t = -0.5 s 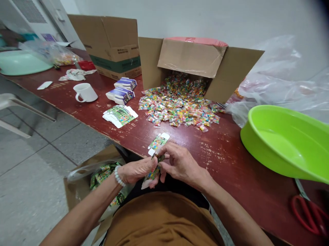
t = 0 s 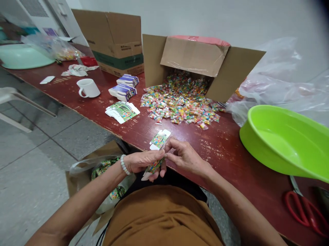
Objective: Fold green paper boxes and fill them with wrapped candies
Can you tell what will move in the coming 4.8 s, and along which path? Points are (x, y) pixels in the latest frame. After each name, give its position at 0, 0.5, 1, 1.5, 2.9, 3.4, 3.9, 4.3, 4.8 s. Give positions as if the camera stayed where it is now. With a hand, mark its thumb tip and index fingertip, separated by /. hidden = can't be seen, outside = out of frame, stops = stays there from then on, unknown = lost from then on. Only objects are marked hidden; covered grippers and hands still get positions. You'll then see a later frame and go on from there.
green paper box: (154, 167) (156, 151) (160, 149) (162, 154) (155, 157) (141, 174) (124, 169) (143, 160) (146, 158)
wrapped candy: hidden hidden hidden hidden hidden (156, 124) (153, 131) (148, 151) hidden
left hand: (165, 152)/(163, 174) (168, 158)/(165, 164) (163, 150)/(155, 142) (163, 148)/(160, 141) (154, 140)/(163, 145) (141, 164)/(144, 165) (131, 168)/(133, 166) (150, 162)/(151, 152) (149, 151)/(150, 146)
right hand: (165, 154)/(166, 156) (164, 151)/(165, 142) (166, 141)/(165, 140) (167, 141)/(166, 142) (158, 148)/(157, 150) (155, 126)/(154, 119) (154, 128)/(153, 124) (149, 148)/(146, 148) (150, 141)/(151, 138)

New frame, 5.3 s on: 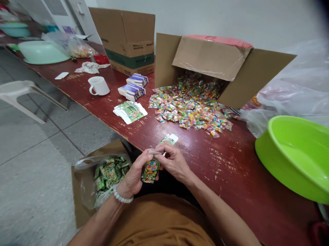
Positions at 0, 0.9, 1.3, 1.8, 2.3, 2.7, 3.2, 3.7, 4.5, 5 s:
green paper box: (151, 169) (146, 167) (128, 169) hidden hidden hidden hidden hidden hidden hidden
green paper box: hidden hidden hidden hidden (132, 111) (139, 120) (160, 164) (161, 157) (165, 161) (162, 162)
left hand: (155, 154)/(159, 152) (148, 149)/(154, 145) (120, 153)/(130, 152) (132, 123)/(128, 116) (137, 117)/(130, 114) (142, 122)/(133, 123) (159, 175)/(173, 171) (170, 169)/(171, 172) (167, 154)/(163, 147) (164, 151)/(159, 147)
right hand: (152, 155)/(152, 155) (145, 183)/(146, 154) (134, 185)/(136, 149) (161, 151)/(158, 143) (163, 149)/(160, 140) (167, 142)/(169, 135) (166, 149)/(161, 143) (170, 156)/(176, 133) (171, 147)/(170, 150) (167, 149)/(168, 151)

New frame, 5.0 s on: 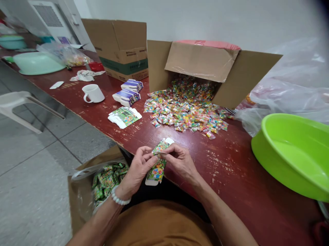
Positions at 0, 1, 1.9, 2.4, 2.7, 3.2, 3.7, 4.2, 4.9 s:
green paper box: (156, 169) (153, 168) (136, 177) (150, 180) (150, 178) (150, 178) (151, 178) (132, 175) hidden
green paper box: (163, 145) (163, 145) (163, 145) (163, 145) (163, 145) (163, 145) (163, 145) (163, 145) (160, 159)
wrapped candy: hidden hidden (163, 146) (156, 164) hidden hidden hidden hidden hidden
left hand: (158, 158)/(154, 153) (154, 150)/(162, 152) (141, 179)/(144, 175) (158, 183)/(161, 167) (154, 168)/(160, 165) (153, 159)/(161, 159) (146, 155)/(164, 156) (132, 159)/(139, 155) (160, 159)/(156, 151)
right hand: (162, 155)/(162, 157) (157, 156)/(154, 156) (165, 145)/(165, 141) (160, 159)/(160, 156) (161, 163)/(155, 167) (156, 165)/(156, 165) (154, 164)/(157, 168) (150, 172)/(151, 157) (167, 151)/(169, 149)

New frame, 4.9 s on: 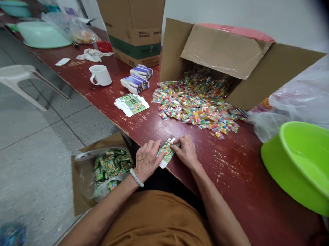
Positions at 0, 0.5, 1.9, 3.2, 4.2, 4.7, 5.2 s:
green paper box: (167, 152) (167, 166) (163, 193) (168, 162) (159, 173) (162, 168) (162, 167)
left hand: (165, 152)/(161, 143) (162, 161)/(157, 162) (166, 194)/(165, 193) (163, 162)/(155, 146) (159, 150)/(169, 152) (160, 146)/(171, 159) (161, 146)/(168, 149)
right hand: (173, 144)/(174, 143) (168, 158)/(171, 153) (168, 181)/(166, 161) (170, 152)/(170, 147) (165, 157)/(162, 158) (163, 149)/(165, 152) (163, 156)/(161, 159)

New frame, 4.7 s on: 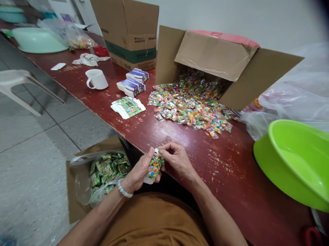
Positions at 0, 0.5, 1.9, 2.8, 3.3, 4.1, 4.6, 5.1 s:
green paper box: (154, 167) (152, 168) (150, 168) (151, 171) (147, 170) hidden hidden hidden
green paper box: hidden hidden hidden hidden hidden (129, 108) (129, 108) (151, 155)
left hand: (155, 147)/(166, 160) (155, 147)/(164, 150) (156, 171)/(158, 159) (146, 148)/(162, 149) (148, 152)/(152, 150) (122, 121)/(118, 114) (134, 113)/(128, 110) (152, 155)/(161, 156)
right hand: (158, 150)/(159, 153) (158, 157)/(156, 159) (158, 157)/(158, 162) (155, 157)/(156, 160) (145, 185)/(146, 157) (151, 155)/(151, 151) (153, 153)/(150, 151) (160, 142)/(158, 140)

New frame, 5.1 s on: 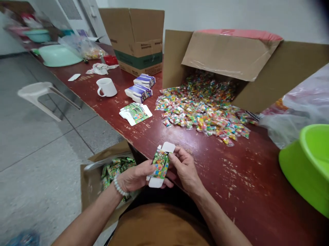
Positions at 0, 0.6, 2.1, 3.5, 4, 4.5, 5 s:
green paper box: (160, 165) (162, 169) (162, 169) (165, 172) (162, 164) (164, 163) (173, 177)
wrapped candy: hidden hidden hidden (233, 140) (227, 137) (187, 161) hidden
left hand: (161, 170)/(171, 169) (176, 173)/(175, 174) (165, 150)/(173, 149) (174, 151)/(178, 152) (172, 163)/(167, 151) (168, 164)/(163, 154) (178, 183)/(182, 170)
right hand: (169, 153)/(166, 150) (170, 163)/(169, 157) (169, 157)/(172, 159) (176, 160)/(172, 160) (226, 139)/(228, 141) (189, 161)/(186, 160) (185, 165)/(178, 161)

